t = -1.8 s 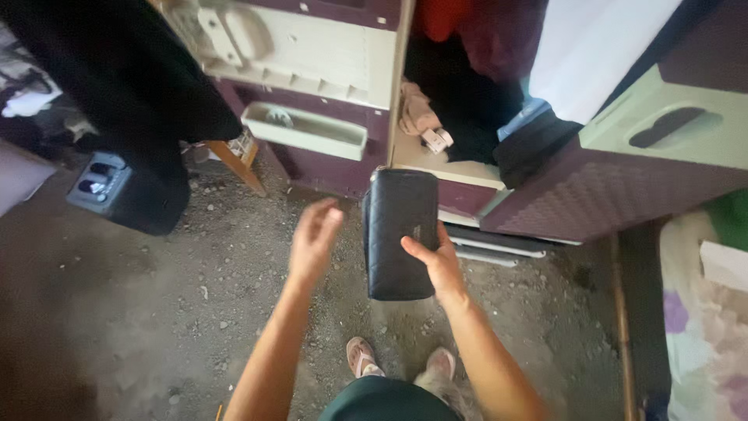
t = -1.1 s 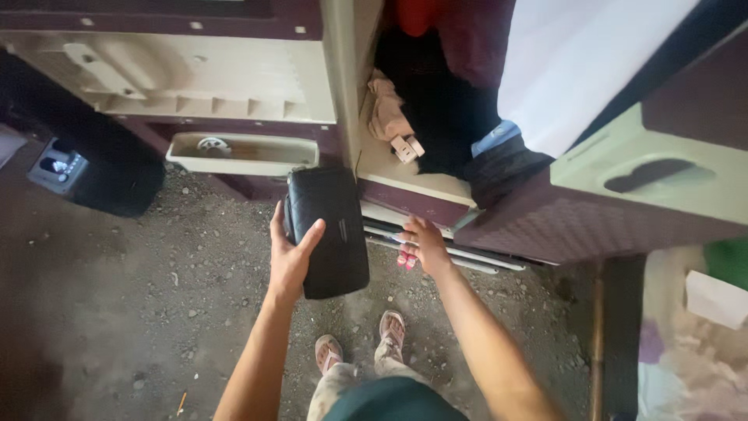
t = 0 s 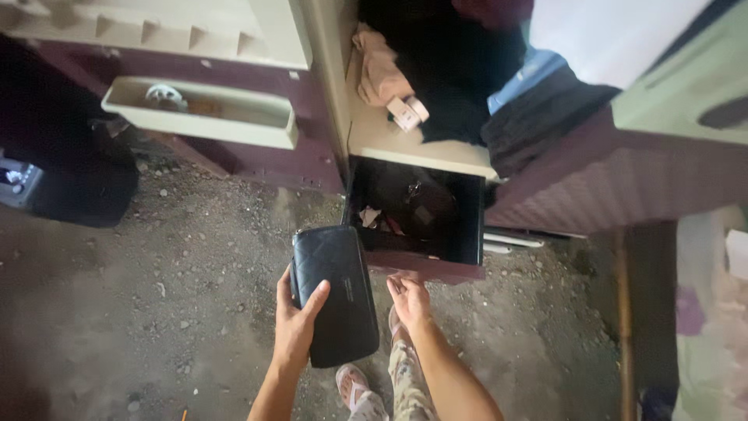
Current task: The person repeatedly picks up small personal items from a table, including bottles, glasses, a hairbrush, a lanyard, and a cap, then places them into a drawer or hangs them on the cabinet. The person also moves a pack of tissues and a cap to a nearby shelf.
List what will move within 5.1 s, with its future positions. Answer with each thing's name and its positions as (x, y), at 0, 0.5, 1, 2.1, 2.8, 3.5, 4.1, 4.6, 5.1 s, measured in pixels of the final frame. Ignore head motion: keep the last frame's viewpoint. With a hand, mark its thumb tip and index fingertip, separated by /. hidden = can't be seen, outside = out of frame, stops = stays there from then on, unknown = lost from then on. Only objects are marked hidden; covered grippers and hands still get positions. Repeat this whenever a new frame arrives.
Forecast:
black zip wallet: (334, 296) (370, 272) (401, 234) (399, 228) (402, 223) (397, 226) hidden hidden hidden
purple drawer with black interior: (416, 222) (400, 265) stops
left hand: (323, 282)/(299, 263) (355, 275)/(337, 263) (374, 277)/(355, 242) (375, 257)/(385, 222) (373, 255)/(384, 222) (370, 238)/(377, 208) (354, 262)/(354, 235) (329, 290)/(325, 256) outside
right hand: (403, 276)/(401, 272) (388, 290)/(389, 274) (409, 254)/(432, 217) (421, 255)/(412, 216) (435, 250)/(418, 213) (420, 257)/(391, 229) (413, 242)/(389, 218) (386, 273)/(381, 241) (213, 366)/(198, 343)

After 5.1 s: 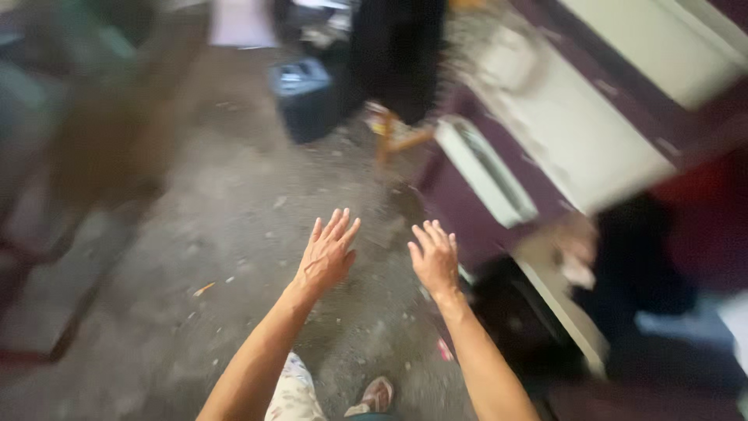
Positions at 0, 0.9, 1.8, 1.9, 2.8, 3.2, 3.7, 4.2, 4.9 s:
left hand: (352, 255)/(357, 219) outside outside outside outside outside outside outside outside
right hand: (411, 245)/(416, 228) (85, 188)/(79, 169) outside outside outside outside outside outside outside

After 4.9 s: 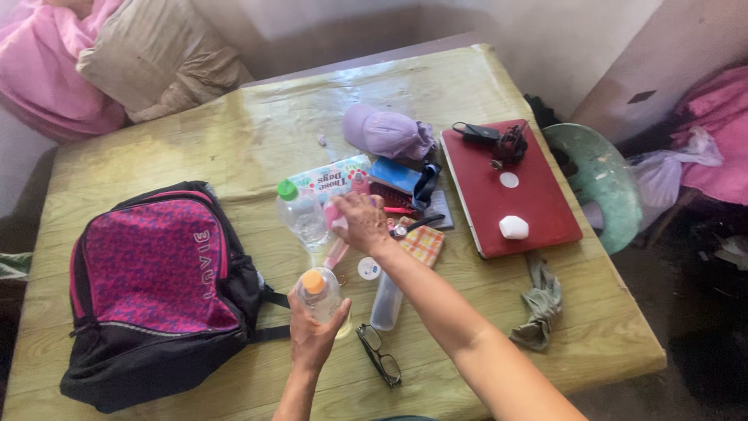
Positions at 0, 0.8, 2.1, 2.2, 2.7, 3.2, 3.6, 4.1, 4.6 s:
clear bottle with orange cap: (320, 297) (629, 359) outside outside outside outside hidden hidden outside
pink pump bottle: (339, 218) outside outside outside hidden hidden hidden hidden hidden
left hand: (349, 304)/(309, 280) (678, 404)/(647, 333) outside outside outside unknown
right hand: (335, 225)/(334, 200) outside outside outside unknown

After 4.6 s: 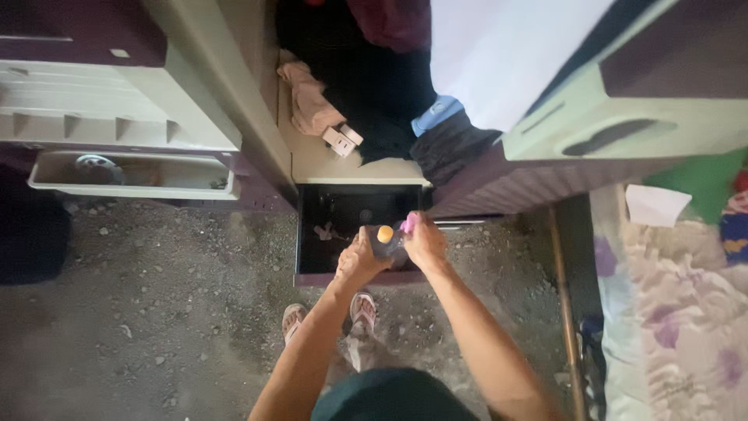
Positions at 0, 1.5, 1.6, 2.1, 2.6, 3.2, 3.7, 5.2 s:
clear bottle with orange cap: (381, 243) (357, 252) (363, 258) hidden hidden hidden hidden hidden
pink pump bottle: (406, 239) (389, 236) (385, 237) (349, 266) (349, 266) (349, 266) (349, 266) hidden
left hand: (392, 263)/(368, 230) (350, 248)/(332, 239) (345, 246)/(336, 235) (357, 305)/(341, 281) (349, 289)/(329, 263) (339, 292)/(330, 282) (339, 291)/(330, 274) outside
right hand: (408, 232)/(410, 226) (393, 231)/(393, 202) (387, 235)/(390, 203) (375, 248)/(378, 226) (396, 233)/(399, 227) (381, 227)/(382, 204) (376, 256)/(406, 224) outside

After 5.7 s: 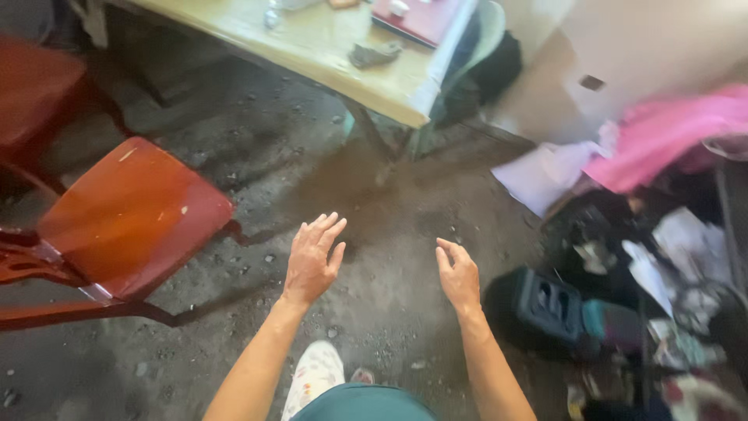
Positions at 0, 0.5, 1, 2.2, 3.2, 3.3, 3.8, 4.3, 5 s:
slim bottle with purple cap: hidden outside outside outside (318, 10) (336, 26) (414, 147) (458, 324) outside
pink perfume spray bottle: hidden outside outside outside (364, 16) (375, 46) (409, 226) outside outside
left hand: (342, 247)/(342, 222) (275, 122)/(271, 97) (266, 34)/(262, 11) outside (323, 37)/(323, 27) (338, 51)/(340, 44) (404, 169)/(415, 164) (436, 336)/(448, 330) outside
right hand: (439, 251)/(441, 239) (366, 129)/(369, 121) (346, 52)/(348, 48) outside (361, 30)/(380, 22) (372, 57)/(397, 52) (415, 236)/(440, 252) outside outside

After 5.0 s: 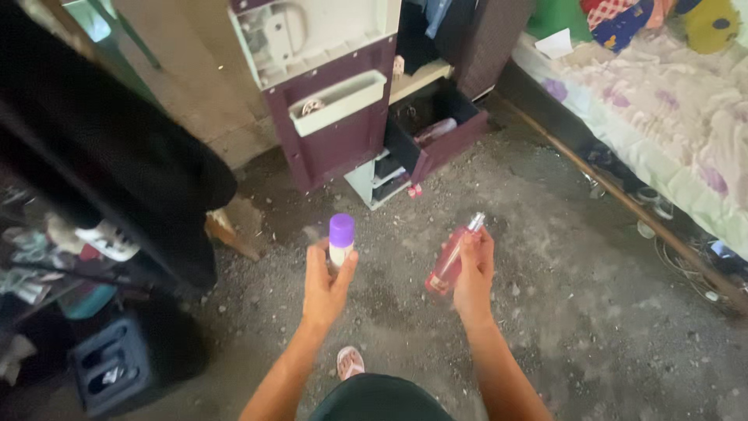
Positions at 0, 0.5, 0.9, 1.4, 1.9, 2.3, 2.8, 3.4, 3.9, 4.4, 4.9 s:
slim bottle with purple cap: (341, 241) (386, 135) (441, 71) (448, 62) (443, 68) (446, 87) (451, 108) hidden hidden hidden hidden
pink perfume spray bottle: (453, 256) (481, 185) (486, 87) (445, 113) (439, 110) hidden hidden hidden hidden hidden hidden
left hand: (352, 255)/(335, 240) (391, 172)/(374, 162) (427, 104)/(400, 88) (422, 103)/(401, 102) (416, 104)/(398, 106) (423, 119)/(405, 116) (399, 157)/(390, 157) (362, 299)/(346, 297) outside outside outside
right hand: (468, 239)/(471, 227) (497, 172)/(495, 169) (482, 89)/(488, 79) (436, 139)/(427, 127) (433, 125)/(426, 119) (447, 119)/(440, 105) (459, 127)/(448, 118) (386, 196)/(378, 191) (310, 411)/(291, 417) outside outside

